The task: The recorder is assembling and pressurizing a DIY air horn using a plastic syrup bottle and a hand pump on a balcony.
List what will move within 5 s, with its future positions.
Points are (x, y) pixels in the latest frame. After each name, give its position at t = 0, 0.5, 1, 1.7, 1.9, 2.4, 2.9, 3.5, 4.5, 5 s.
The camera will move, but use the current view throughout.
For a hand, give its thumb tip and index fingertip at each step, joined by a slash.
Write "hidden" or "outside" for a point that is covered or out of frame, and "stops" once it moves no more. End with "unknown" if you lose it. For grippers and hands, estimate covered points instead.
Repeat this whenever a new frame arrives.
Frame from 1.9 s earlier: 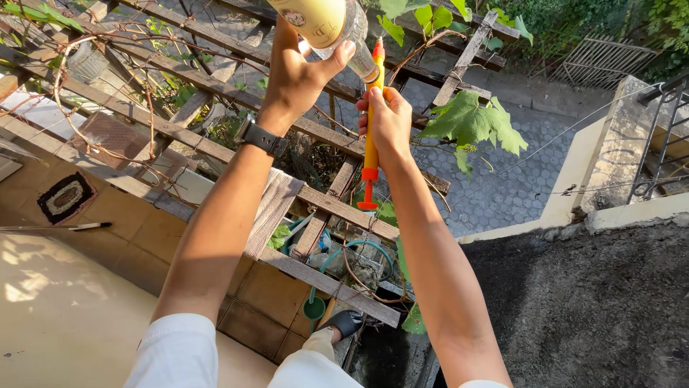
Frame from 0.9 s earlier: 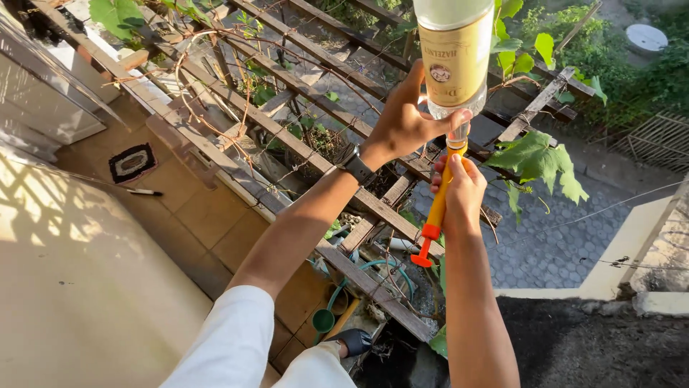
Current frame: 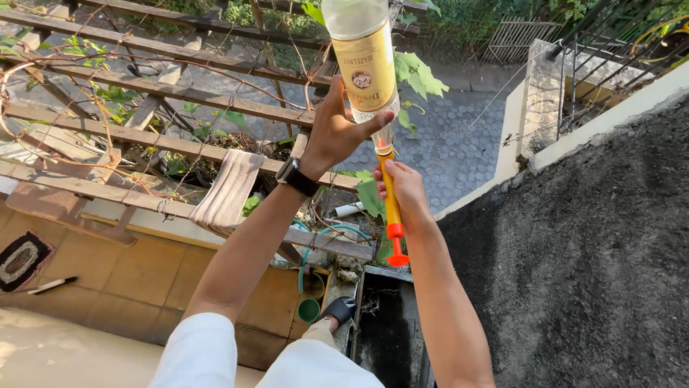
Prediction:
clear syrup bottle with gold label: (364, 63) (396, 71) (396, 123) (388, 151) (392, 145) (386, 139) (371, 120) (359, 94) (337, 263) (337, 281)
yellow and orange hand pump: (391, 194) (423, 193) (431, 215) (432, 218) (433, 223) (435, 220) (424, 207) (425, 195) outside outside
left hand: (390, 117)/(363, 79) (425, 116)/(399, 78) (416, 148)/(410, 136) (406, 171)/(398, 154) (409, 169)/(402, 154) (405, 167)/(398, 148) (394, 148)/(384, 135) (389, 133)/(381, 121) (367, 310)/(357, 266) (366, 327)/(360, 293)
right hand: (388, 159)/(379, 166) (416, 160)/(409, 168) (421, 183)/(415, 190) (423, 194)/(418, 200) (424, 197)/(419, 203) (428, 191)/(422, 198) (422, 177)/(416, 183) (421, 163)/(414, 169) (399, 332)/(391, 342) (410, 337)/(402, 345)

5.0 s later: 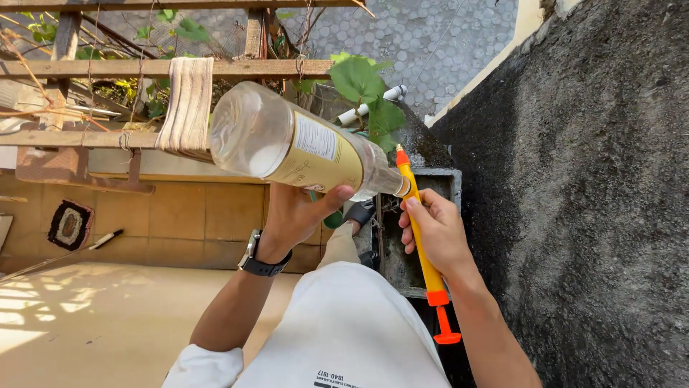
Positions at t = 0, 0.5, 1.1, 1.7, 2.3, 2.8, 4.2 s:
clear syrup bottle with gold label: (307, 151) (199, 146) (281, 140) (107, 122) outside (189, 115) (83, 302)
yellow and orange hand pump: (424, 246) (344, 237) (388, 232) (274, 216) (142, 207) (237, 211) (206, 257)
left hand: (347, 190)/(338, 161) (276, 193)/(220, 153) (321, 188)/(274, 136) (179, 171)/(101, 137) outside (130, 195)/(89, 171) (152, 273)/(122, 264)
right hand: (406, 200)/(400, 211) (326, 195)/(323, 206) (374, 189)/(367, 198) (246, 179)/(244, 189) (94, 189)/(107, 202) (200, 187)/(202, 192) (167, 243)/(172, 251)

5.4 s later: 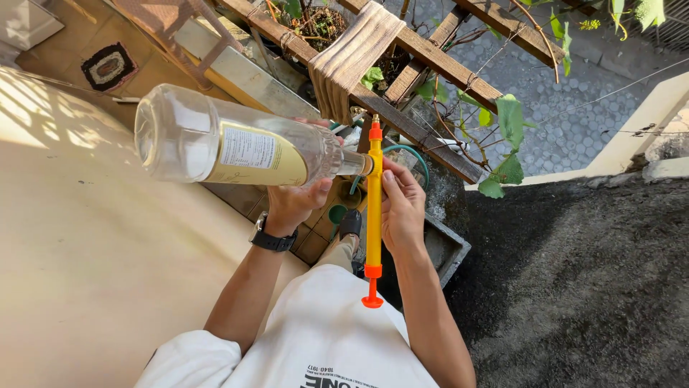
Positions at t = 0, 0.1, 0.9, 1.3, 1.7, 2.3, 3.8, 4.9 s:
clear syrup bottle with gold label: (248, 149) (265, 144) (507, 161) (525, 176) (542, 179) outside (541, 71) (314, 23)
yellow and orange hand pump: (374, 210) (383, 214) (521, 291) (535, 299) (555, 308) outside (603, 290) (456, 205)
left hand: (333, 183)/(303, 120) (344, 181)/(317, 121) (542, 232)/(536, 209) (559, 245)/(560, 214) (583, 252)/(578, 226) outside (607, 180)/(576, 117) (411, 103)/(376, 61)
right hand: (388, 173)/(381, 161) (395, 180)/(388, 164) (535, 253)/(520, 246) (549, 265)/(533, 256) (570, 269)/(554, 263) outside (617, 223)/(585, 228) (450, 146)/(433, 159)

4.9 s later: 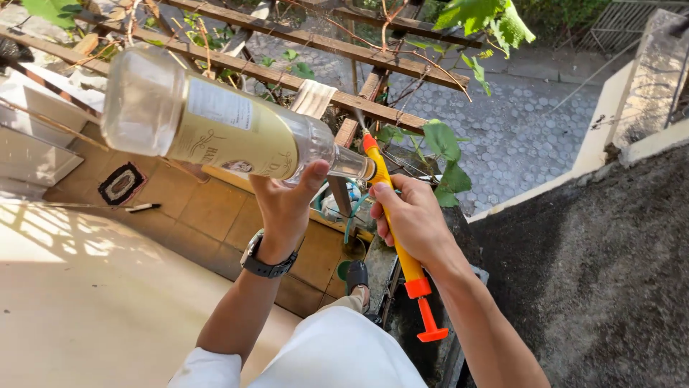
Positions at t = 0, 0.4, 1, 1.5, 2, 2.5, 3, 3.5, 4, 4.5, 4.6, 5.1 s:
clear syrup bottle with gold label: (231, 129) (209, 125) (191, 132) (201, 131) (200, 134) (223, 257) (355, 215) (351, 236) (321, 202) (320, 199) (318, 195) (319, 202)
yellow and orange hand pump: (398, 232) (367, 221) (348, 219) (350, 218) (347, 213) (352, 280) (452, 310) (454, 302) (426, 305) (426, 296) stops
left hand: (321, 164)/(291, 140) (301, 161)/(284, 154) (278, 162)/(262, 145) (283, 160)/(271, 146) (284, 165)/(265, 148) (290, 264)/(263, 217) (415, 262)/(409, 214) (413, 274)/(404, 210) (375, 250)/(374, 194) (379, 248)/(374, 190) (371, 244)/(368, 188) (383, 252)/(373, 190)
right hand: (377, 184)/(370, 199) (346, 178)/(339, 189) (327, 175)/(321, 187) (332, 177)/(327, 190) (328, 174)/(322, 185) (338, 249)/(335, 241) (450, 268)/(439, 266) (470, 269)/(453, 257) (457, 257)/(452, 248) (453, 257)/(451, 245) stops

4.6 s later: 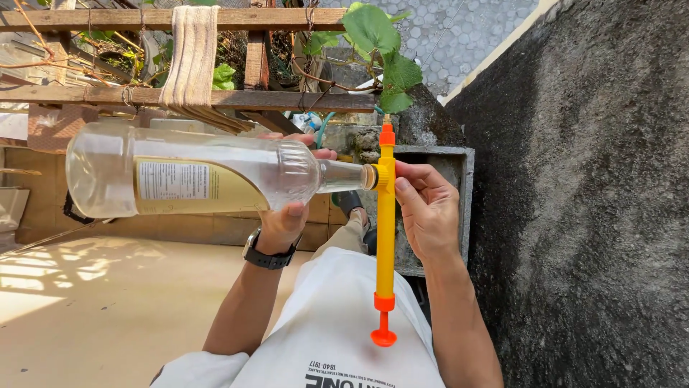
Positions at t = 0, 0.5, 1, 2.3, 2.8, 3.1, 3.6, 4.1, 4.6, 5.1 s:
clear syrup bottle with gold label: (210, 172) (212, 183) (260, 151) (316, 150) (326, 145) (321, 183) (341, 246) (339, 250) (301, 243) (283, 228)
yellow and orange hand pump: (385, 230) (387, 225) (399, 219) (455, 230) (502, 222) (499, 225) (450, 265) (445, 289) (418, 286) (399, 279)
left hand: (297, 207)/(277, 134) (314, 212)/(281, 137) (361, 184)/(339, 137) (400, 180)/(387, 165) (421, 170)/(394, 149) (420, 195)/(392, 152) (415, 269)/(381, 195) (411, 270)/(385, 214) (370, 258)/(345, 221) (341, 245)/(326, 218)
right hand: (402, 179)/(398, 165) (400, 176)/(394, 161) (398, 177)/(380, 180) (440, 183)/(428, 199) (475, 164)/(460, 183) (476, 176)/(460, 188) (446, 225)/(432, 225) (436, 246)/(424, 247) (402, 243)/(393, 249) (383, 238)/(375, 247)

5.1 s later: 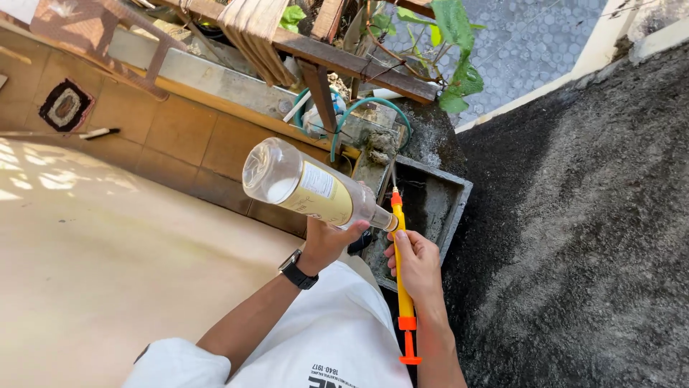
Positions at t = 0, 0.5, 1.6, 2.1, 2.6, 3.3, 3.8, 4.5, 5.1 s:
clear syrup bottle with gold label: (314, 190) (83, 251) (19, 277) (32, 264) (53, 230) (73, 226) (131, 213) (147, 197) (119, 224)
yellow and orange hand pump: (403, 275) (284, 255) (210, 272) (218, 261) (233, 258) (252, 260) (283, 202) (298, 190) (282, 219)
left hand: (366, 223)/(357, 193) (198, 236)/(154, 204) (111, 273)/(85, 253) (118, 264)/(93, 246) (135, 247)/(97, 216) (152, 246)/(110, 213) (198, 232)/(164, 197) (216, 226)/(182, 183) (188, 240)/(151, 205)
right hand: (399, 232)/(388, 239) (255, 222)/(251, 219) (159, 237)/(163, 245) (168, 225)/(169, 234) (192, 213)/(187, 219) (211, 211)/(210, 220) (269, 185)/(265, 187) (289, 178)/(281, 177) (262, 194)/(255, 195)

